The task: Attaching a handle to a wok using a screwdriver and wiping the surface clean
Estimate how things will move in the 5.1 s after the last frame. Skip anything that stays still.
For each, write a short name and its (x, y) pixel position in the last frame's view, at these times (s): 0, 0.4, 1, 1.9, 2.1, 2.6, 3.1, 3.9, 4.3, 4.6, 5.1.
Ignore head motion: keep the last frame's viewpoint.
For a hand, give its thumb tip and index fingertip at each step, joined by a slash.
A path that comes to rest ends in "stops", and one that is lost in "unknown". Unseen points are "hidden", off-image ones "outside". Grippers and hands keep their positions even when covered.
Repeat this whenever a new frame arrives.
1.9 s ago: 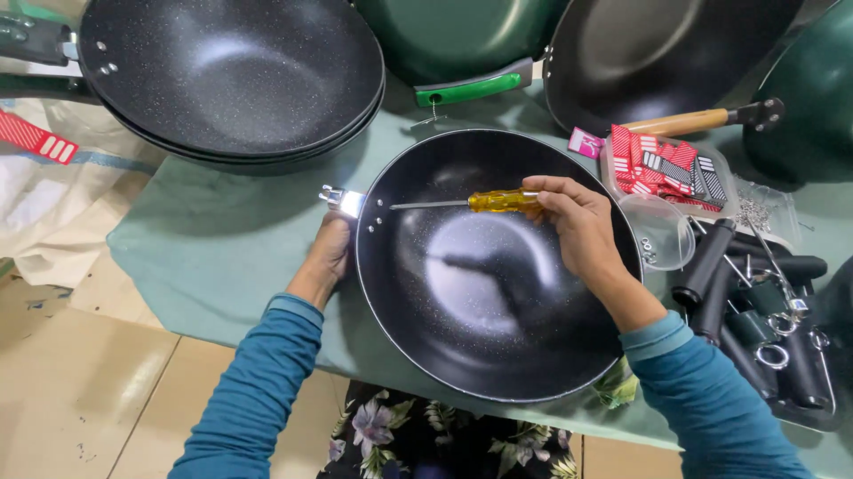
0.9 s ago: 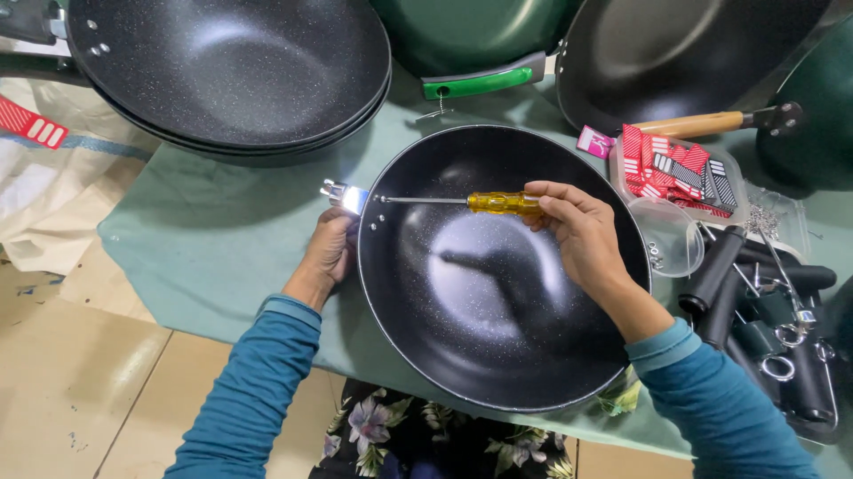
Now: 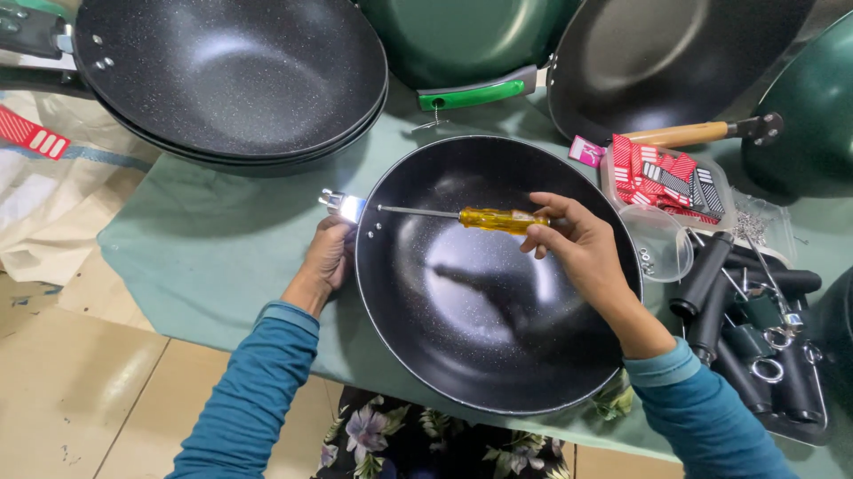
right hand: (532, 229)/(535, 195) (534, 232)/(530, 204) (539, 229)/(532, 203) (535, 226)/(534, 205) (538, 231)/(539, 201) (534, 228)/(534, 201) (535, 224)/(534, 200) (532, 230)/(532, 202) (537, 217)/(527, 207) (531, 232)/(525, 208) (534, 217)/(526, 214)

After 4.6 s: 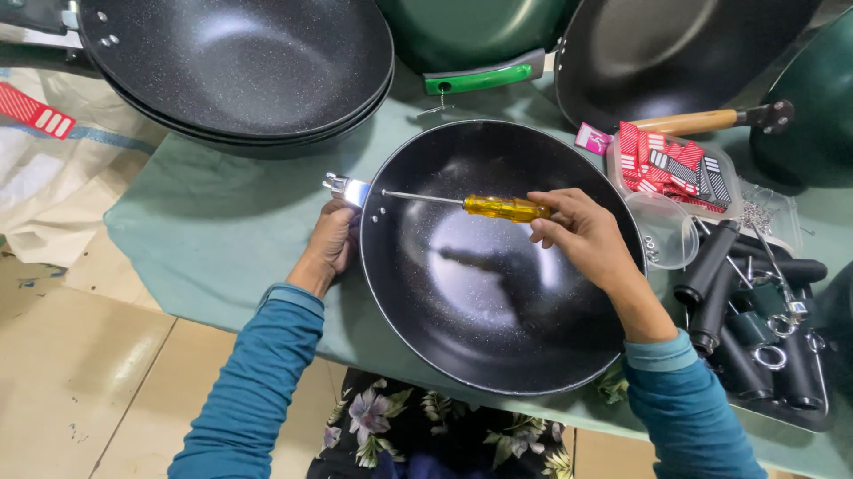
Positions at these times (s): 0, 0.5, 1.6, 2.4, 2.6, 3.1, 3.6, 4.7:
left hand: (371, 208)/(363, 206) (375, 206)/(366, 203) (386, 200)/(382, 202) (384, 203)/(374, 206) (388, 197)/(379, 201) (380, 208)/(372, 210) stops
right hand: (536, 222)/(531, 198) (539, 207)/(531, 204) (551, 209)/(546, 199) (542, 223)/(541, 198) (547, 219)/(542, 202) (547, 227)/(546, 193) (550, 207)/(543, 194) (544, 216)/(538, 202)

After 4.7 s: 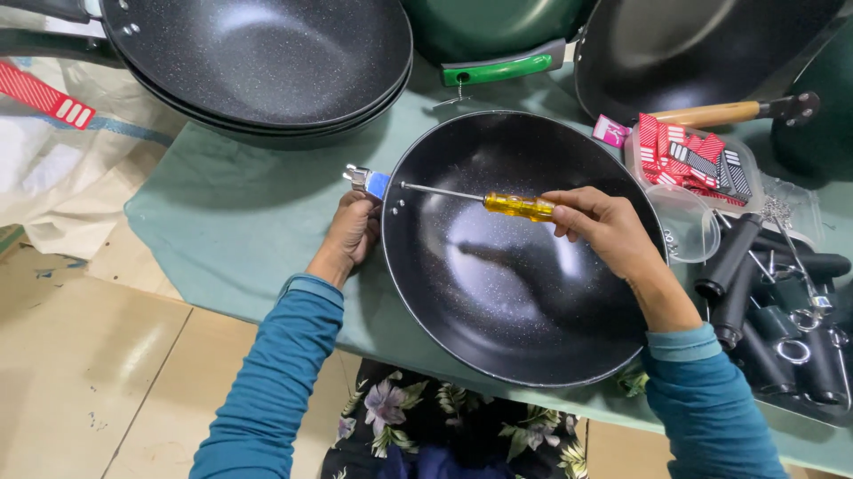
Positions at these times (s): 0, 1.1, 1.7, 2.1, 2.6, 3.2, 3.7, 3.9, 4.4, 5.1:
left hand: (390, 199)/(383, 200) (386, 208)/(389, 202) (386, 215)/(393, 203) (386, 216)/(391, 204) (387, 213)/(386, 202) (384, 213)/(380, 203) (385, 213)/(383, 203) (386, 214)/(384, 204) (381, 216)/(382, 203) (378, 217)/(381, 204)

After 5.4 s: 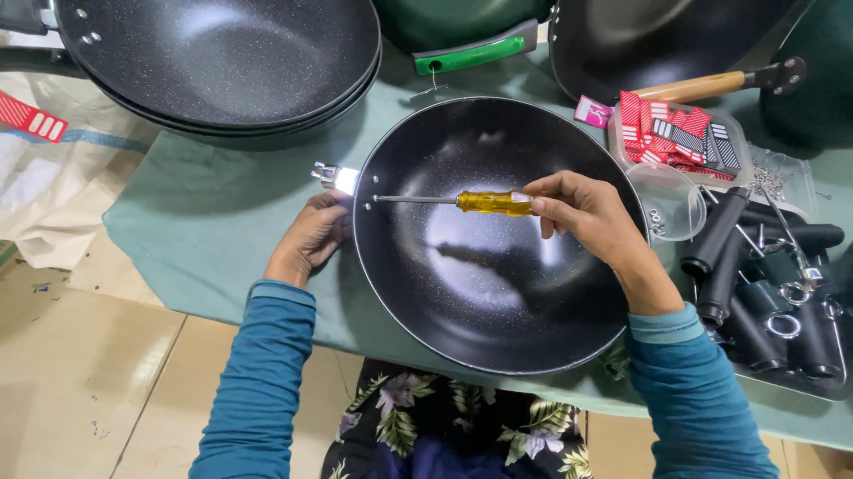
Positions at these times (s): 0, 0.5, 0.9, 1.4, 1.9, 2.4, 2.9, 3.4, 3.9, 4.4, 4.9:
right hand: (535, 206)/(530, 194) (527, 219)/(523, 192) (525, 208)/(514, 213) (528, 209)/(523, 198) (530, 214)/(526, 182) stops

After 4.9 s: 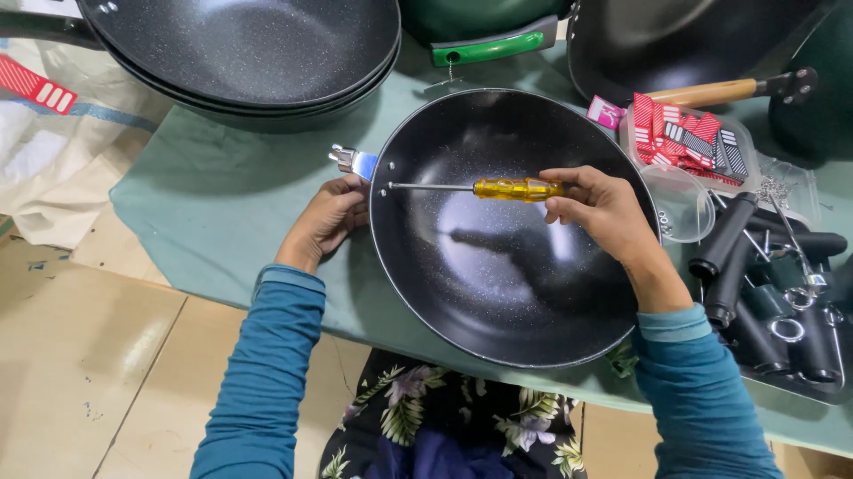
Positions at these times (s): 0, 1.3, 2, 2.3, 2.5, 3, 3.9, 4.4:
right hand: (545, 203)/(543, 175) (549, 204)/(545, 173) (550, 192)/(541, 178) (544, 205)/(541, 180) (542, 199)/(538, 182) (534, 217)/(529, 200) (538, 212)/(534, 190) (547, 202)/(540, 171)

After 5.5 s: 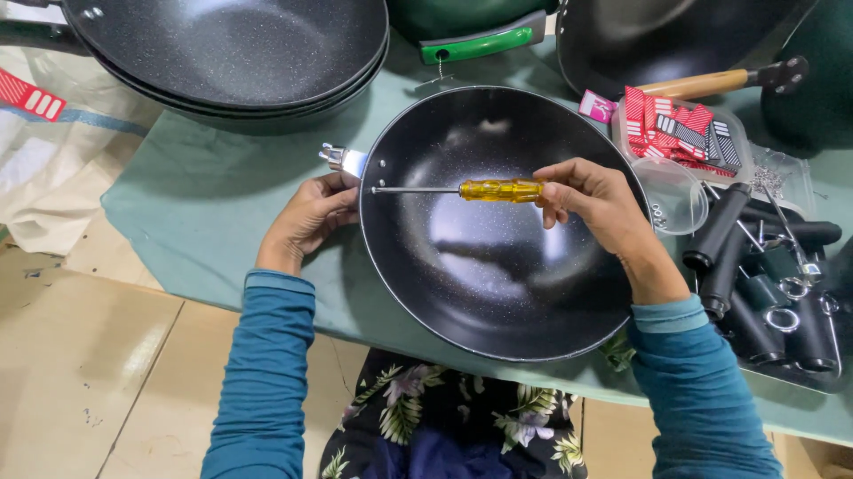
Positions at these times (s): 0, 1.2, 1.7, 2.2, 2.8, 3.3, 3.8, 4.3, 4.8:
right hand: (543, 189)/(536, 174) (533, 192)/(519, 180) (535, 191)/(522, 181) (537, 191)/(524, 181) (528, 205)/(519, 174) (540, 184)/(518, 187) (531, 207)/(524, 177) (538, 188)/(530, 179) (538, 187)/(535, 178)

